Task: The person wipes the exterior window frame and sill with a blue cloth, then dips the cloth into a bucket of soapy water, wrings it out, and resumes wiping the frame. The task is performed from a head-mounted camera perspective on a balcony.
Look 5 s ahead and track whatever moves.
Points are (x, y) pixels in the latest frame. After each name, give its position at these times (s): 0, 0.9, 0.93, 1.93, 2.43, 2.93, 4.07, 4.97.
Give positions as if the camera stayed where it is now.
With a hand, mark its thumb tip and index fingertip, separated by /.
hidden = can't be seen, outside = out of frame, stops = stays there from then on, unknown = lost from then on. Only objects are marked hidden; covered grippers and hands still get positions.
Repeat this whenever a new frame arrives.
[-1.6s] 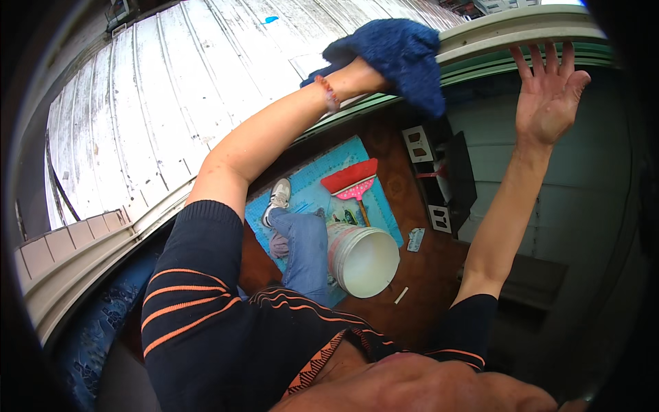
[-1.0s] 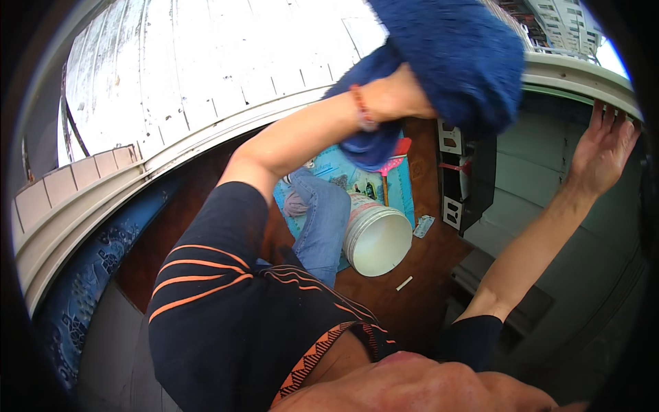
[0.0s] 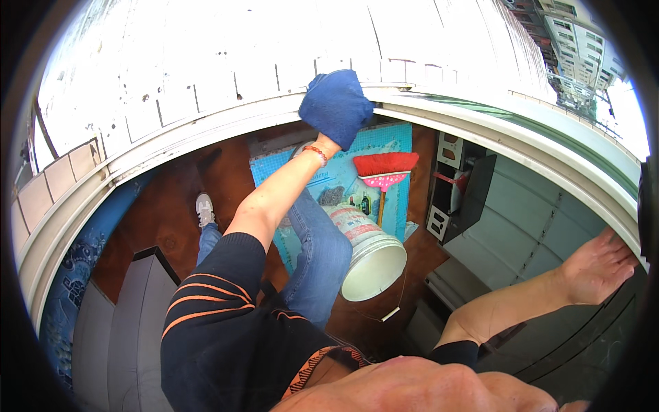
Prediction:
blue cloth: (337, 105) (330, 103) (327, 103) (306, 92) (314, 93) (312, 99) (358, 109) (262, 117)
left hand: (372, 115)/(374, 105) (354, 104)/(357, 98) (351, 103)/(355, 96) (334, 104)/(330, 99) (341, 109)/(334, 105) (343, 116)/(341, 111) (371, 123)/(380, 108) (264, 115)/(277, 109)

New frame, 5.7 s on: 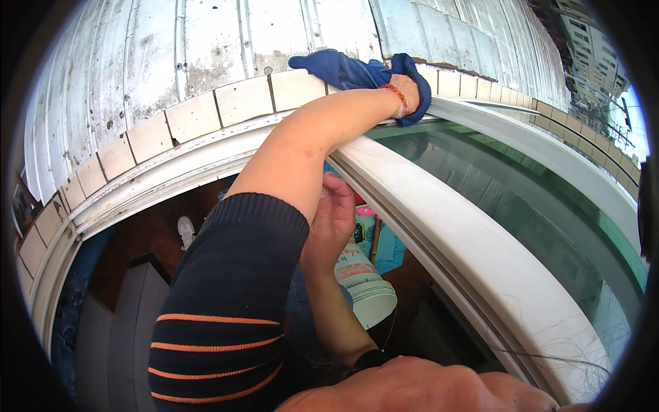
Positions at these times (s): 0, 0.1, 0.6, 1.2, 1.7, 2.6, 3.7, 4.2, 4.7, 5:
blue cloth: (362, 75) (360, 75) (300, 78) (430, 110) (358, 104) (352, 78) (240, 148) (155, 180) (95, 210) (133, 293)
left hand: (411, 97)/(409, 94) (406, 101)/(405, 96) (308, 102)/(309, 94) (454, 137)/(465, 129) (379, 128)/(382, 121) (391, 104)/(390, 101) (298, 158)/(299, 140) (163, 204)/(157, 175) (99, 233)/(91, 216) (112, 285)/(103, 271)
right hand: (321, 189)/(325, 178) (319, 191)/(320, 180) (300, 190)/(304, 180) (348, 183)/(378, 171) (350, 162)/(379, 155) (345, 163)/(367, 155) (351, 149)/(380, 140) (366, 154)/(405, 147) (349, 152)/(385, 143) (361, 152)/(399, 146)

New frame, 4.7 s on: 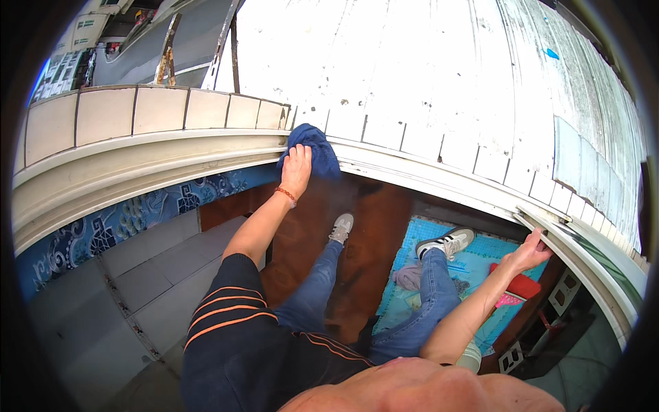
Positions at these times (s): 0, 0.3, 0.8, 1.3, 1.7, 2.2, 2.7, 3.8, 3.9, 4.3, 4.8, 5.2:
blue cloth: (312, 149) (289, 231) (325, 171) (397, 184) (292, 137) (500, 204) (445, 181) (475, 218) (476, 216) (472, 212) (387, 194) (328, 188)
left hand: (299, 167)/(305, 150) (276, 210)/(273, 194) (304, 153)/(294, 138) (381, 181)/(392, 164) (306, 154)/(308, 140) (486, 227)/(503, 222) (429, 208)/(452, 198) (492, 235)/(514, 214) (489, 235)/(513, 214) (479, 217)/(501, 208) (393, 190)/(418, 177) (323, 169)/(335, 160)
right hand: (540, 228)/(554, 233) (545, 231)/(559, 239) (544, 230)/(556, 235) (538, 228)/(553, 232) (534, 226)/(551, 231) (539, 241)/(550, 242) (533, 239)/(543, 239) (458, 237)/(454, 234) (464, 239)/(461, 237) (468, 237)/(463, 236) (380, 220)/(379, 218) (328, 222)/(330, 220)

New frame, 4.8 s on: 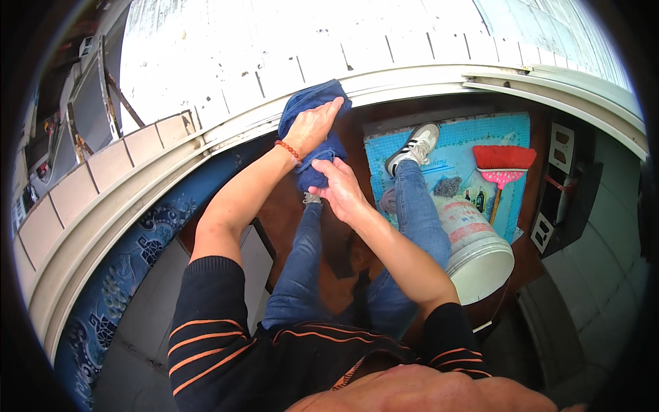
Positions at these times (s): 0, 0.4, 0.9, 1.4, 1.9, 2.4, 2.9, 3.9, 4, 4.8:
blue cloth: (314, 132) (258, 160) (250, 188) (255, 160) (263, 158) (231, 175) (233, 170) (255, 161) (256, 162) (238, 169)
left hand: (323, 125)/(339, 99) (248, 146)/(253, 131) (228, 184)/(210, 174) (238, 157)/(226, 147) (235, 183)/(227, 184) (219, 215)/(216, 217) (229, 213)/(228, 214) (243, 195)/(239, 201) (242, 197)/(238, 202) (231, 196)/(227, 200)
right hand: (316, 161)/(316, 160) (271, 192)/(276, 189) (268, 220)/(274, 215) (270, 193)/(273, 186) (296, 157)/(303, 149) (230, 141)/(232, 126) (231, 155)/(218, 147) (270, 136)/(261, 131) (270, 138)/(259, 131) (233, 145)/(233, 140)

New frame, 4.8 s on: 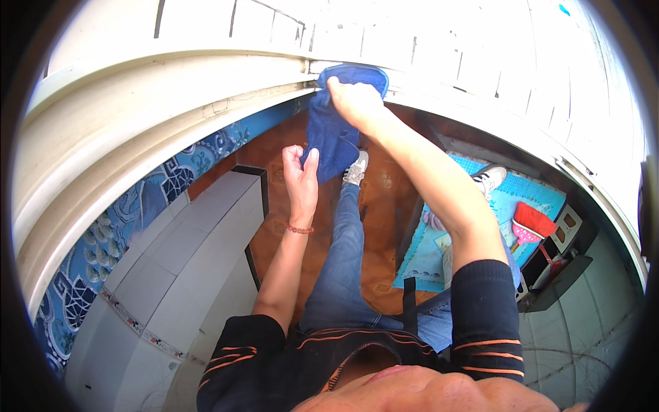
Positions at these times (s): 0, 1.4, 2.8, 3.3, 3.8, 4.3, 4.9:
blue cloth: (335, 124) (412, 98) (421, 129) (365, 101) (324, 131) (318, 117) (319, 140)
left hand: (315, 151)/(305, 153) (396, 115)/(390, 98) (383, 144)/(371, 129) (340, 123)/(326, 119) (320, 151)/(313, 152) (309, 141)/(301, 142) (306, 148)/(302, 151)
right hand: (337, 92)/(338, 87) (420, 116)/(431, 112) (458, 132)/(477, 122) (387, 120)/(397, 96) (337, 106)/(333, 85) (340, 112)/(342, 92) (313, 105)/(309, 92)

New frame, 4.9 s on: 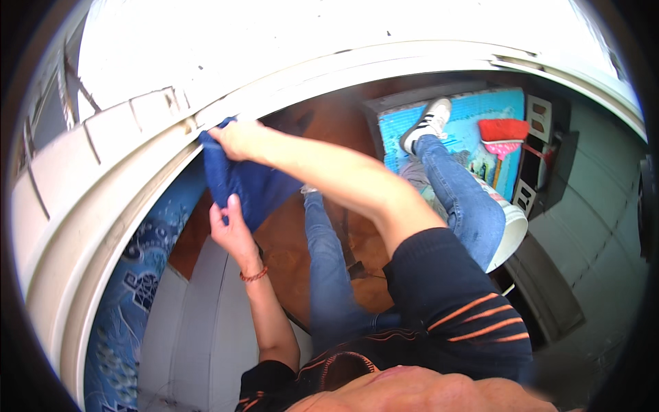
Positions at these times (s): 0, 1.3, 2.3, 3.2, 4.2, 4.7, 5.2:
blue cloth: (242, 180) (242, 177) (275, 163) (239, 185) (250, 229) (218, 194) (219, 208)
left hand: (230, 197)/(230, 200) (235, 206)/(235, 203) (270, 190)/(262, 185) (241, 212)/(238, 208) (249, 257)/(239, 253) (236, 238)/(226, 234) (236, 249)/(232, 246)
right hand: (221, 151)/(213, 140) (221, 149)/(221, 154) (274, 138)/(272, 123) (213, 147)/(222, 153) (237, 221)/(232, 212) (211, 177)/(204, 142) (189, 184)/(190, 148)

